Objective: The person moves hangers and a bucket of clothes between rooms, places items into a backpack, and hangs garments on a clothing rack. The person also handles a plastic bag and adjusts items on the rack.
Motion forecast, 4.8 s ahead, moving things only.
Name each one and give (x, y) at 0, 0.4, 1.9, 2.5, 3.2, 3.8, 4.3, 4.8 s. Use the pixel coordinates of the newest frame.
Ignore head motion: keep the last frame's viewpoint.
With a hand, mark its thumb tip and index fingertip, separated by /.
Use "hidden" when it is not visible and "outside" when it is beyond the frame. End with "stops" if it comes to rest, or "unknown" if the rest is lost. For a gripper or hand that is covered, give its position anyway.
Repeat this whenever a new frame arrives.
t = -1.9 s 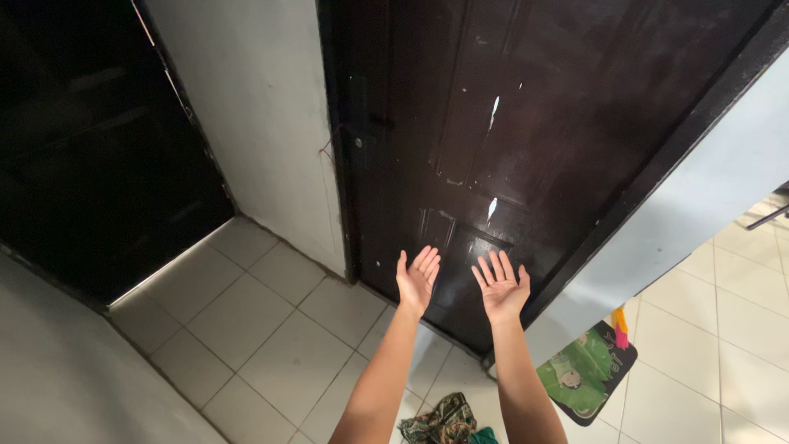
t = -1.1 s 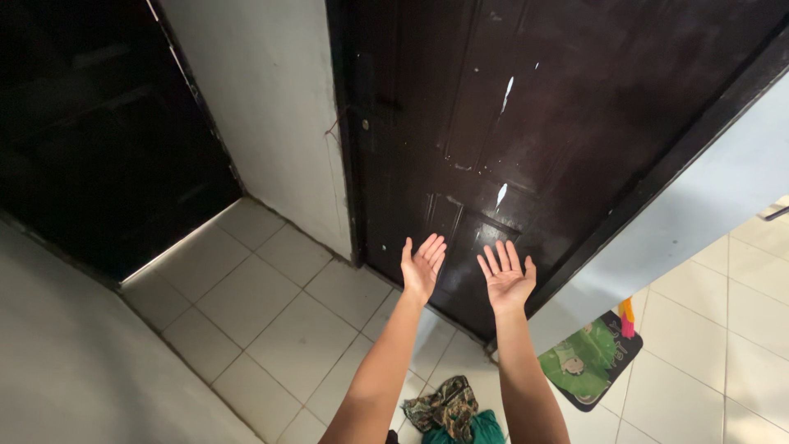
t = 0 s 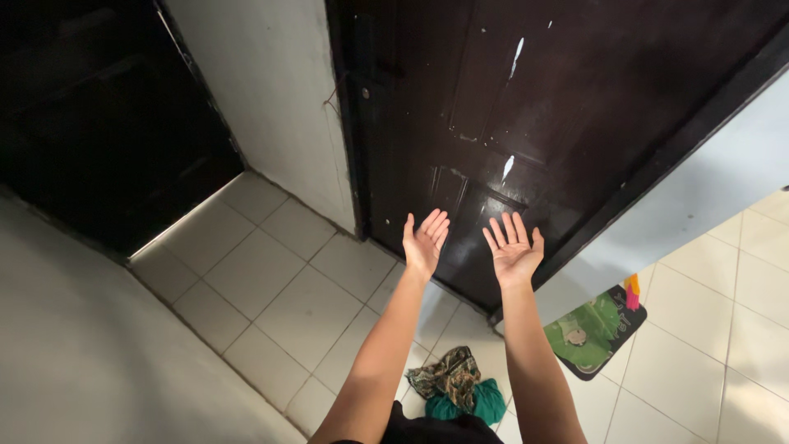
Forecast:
dark brown wooden door: (520, 101) (520, 101) (421, 21) (448, 34) (486, 45) (507, 62) (488, 48) (488, 48)
left hand: (409, 214)/(439, 209) (401, 195)/(430, 189) (344, 59)/(351, 48) (363, 59)/(371, 46) (406, 51)/(412, 39) (444, 49)/(452, 39) (456, 41)/(464, 30) (464, 38)/(473, 29)
right hand: (537, 228)/(513, 212) (528, 206)/(504, 193) (357, 71)/(366, 75) (385, 71)/(390, 70) (437, 53)/(446, 57) (479, 66)/(489, 65) (479, 47)/(489, 36) (490, 56)/(504, 46)

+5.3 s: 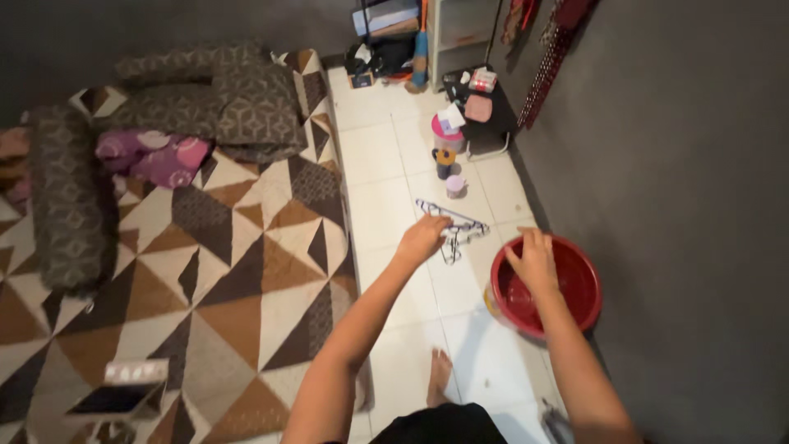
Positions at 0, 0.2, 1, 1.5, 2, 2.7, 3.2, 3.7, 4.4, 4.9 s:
bunch of blue and black hangers: (455, 229) (455, 229) (455, 229) (452, 242) (440, 238) (447, 207) (439, 224) (419, 224) (425, 187) (480, 192)
red plastic bucket: (544, 286) (544, 286) (544, 286) (544, 286) (544, 286) (544, 286) (544, 286) (544, 286) (544, 286) (547, 330)
left hand: (443, 239)/(451, 222) (436, 246)/(446, 229) (442, 274)/(449, 266) (436, 262)/(444, 258) (428, 262)/(427, 255) (457, 248)/(463, 231) (444, 223)/(446, 229) (435, 216)/(442, 222) (451, 178)/(458, 187) (489, 244)/(485, 259)
right hand: (508, 249)/(520, 228) (499, 255)/(507, 234) (477, 287)/(470, 286) (481, 320)/(471, 308) (487, 307)/(488, 305) (478, 233)/(478, 228) (471, 241)/(467, 235) (467, 293)/(477, 288) (462, 245)/(468, 228) (581, 374)/(625, 385)

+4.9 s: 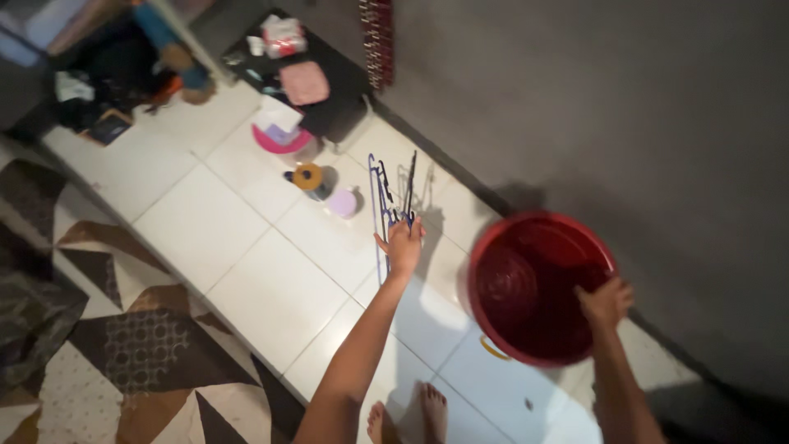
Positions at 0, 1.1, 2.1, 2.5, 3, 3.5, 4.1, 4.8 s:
dark brown wooden door: hidden hidden outside outside outside (742, 257) (596, 399) outside
bunch of blue and black hangers: (392, 212) (340, 280) (356, 406) (412, 436) outside outside outside outside
red plastic bucket: (540, 289) (454, 194) (385, 391) (385, 424) outside outside outside outside
left hand: (418, 222)/(423, 238) (361, 214)/(350, 236) (284, 371)/(292, 369) outside/(331, 437) outside outside outside outside
right hand: (574, 286)/(614, 270) (502, 220)/(501, 223) (399, 240)/(398, 176) (432, 251)/(428, 187) (537, 199)/(534, 181) (429, 236)/(430, 209) outside/(350, 431) outside

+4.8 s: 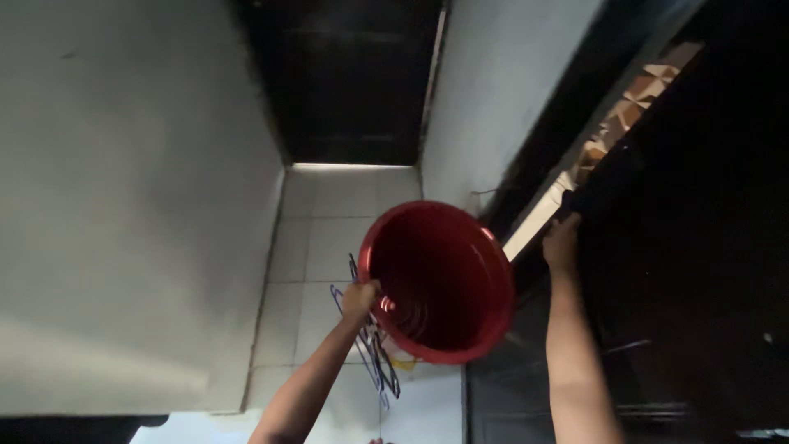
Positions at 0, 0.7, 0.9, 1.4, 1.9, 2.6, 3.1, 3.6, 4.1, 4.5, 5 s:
dark brown wooden door: (666, 296) (611, 265) (573, 267) (472, 302) hidden hidden hidden hidden hidden hidden hidden
bunch of blue and black hangers: (370, 343) (346, 350) (315, 401) outside outside hidden outside outside outside outside outside
red plastic bucket: (436, 282) (365, 256) (323, 297) (195, 442) outside hidden outside outside outside outside outside
left hand: (376, 287)/(375, 296) (310, 295)/(315, 302) (264, 349)/(276, 347) outside outside unknown
right hand: (552, 229)/(569, 209) (512, 215)/(523, 204) (469, 230)/(482, 211) (276, 347)/(303, 298) outside outside outside outside outside outside (46, 338)/(66, 307)

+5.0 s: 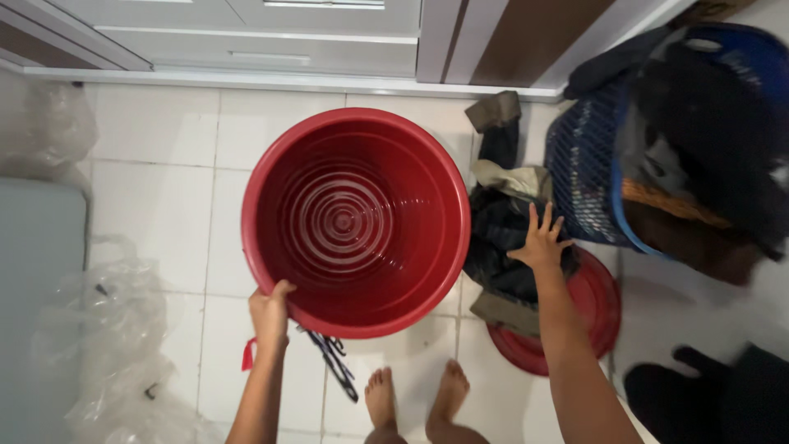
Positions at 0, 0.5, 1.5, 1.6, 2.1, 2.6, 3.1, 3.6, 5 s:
bunch of blue and black hangers: (328, 355) (311, 365) outside outside outside (486, 415) (519, 346) (489, 341) hidden
red plastic bucket: (356, 223) (336, 236) (428, 297) (552, 348) outside (623, 391) (621, 355) (601, 394) (601, 394)
dark jeans with beige lining: (508, 228) (513, 241) (417, 211) (431, 217) (609, 381) stops
left hand: (287, 285)/(288, 287) (254, 316)/(257, 316) outside outside outside (592, 358)/(582, 371) (580, 310)/(587, 326) (560, 346)/(545, 351) unknown
right hand: (509, 256)/(533, 204) (556, 235)/(570, 223) unknown

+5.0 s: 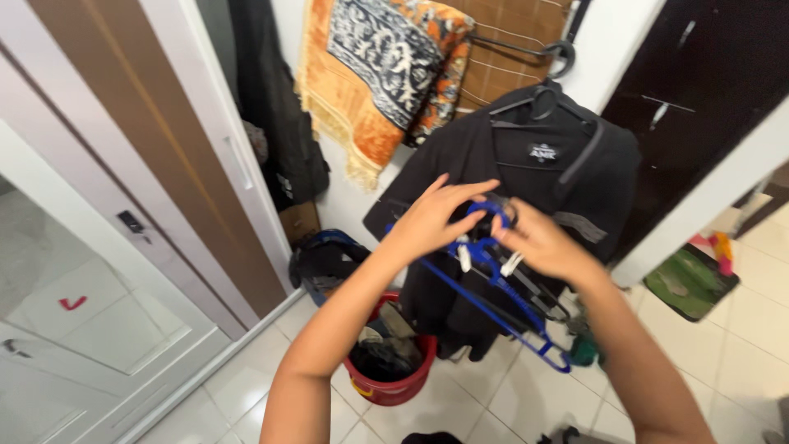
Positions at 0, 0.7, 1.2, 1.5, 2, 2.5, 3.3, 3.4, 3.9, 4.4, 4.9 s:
bunch of blue and black hangers: (491, 277) (535, 192) (544, 141) (521, 140) (523, 134) (544, 135) (527, 142) (527, 142) hidden hidden hidden
left hand: (481, 217)/(490, 186) (546, 94)/(533, 84) (543, 31)/(542, 13) (536, 35)/(529, 23) (544, 34)/(538, 29) (528, 87)/(525, 32) (683, 203)/(720, 174) (723, 244)/(765, 223) outside outside outside
right hand: (496, 233)/(499, 231) (555, 106)/(548, 101) (567, 43)/(564, 36) (599, 63)/(596, 44) (557, 65)/(569, 31) (538, 80)/(548, 31) (724, 217)/(776, 174) (772, 270)/outside outside outside outside

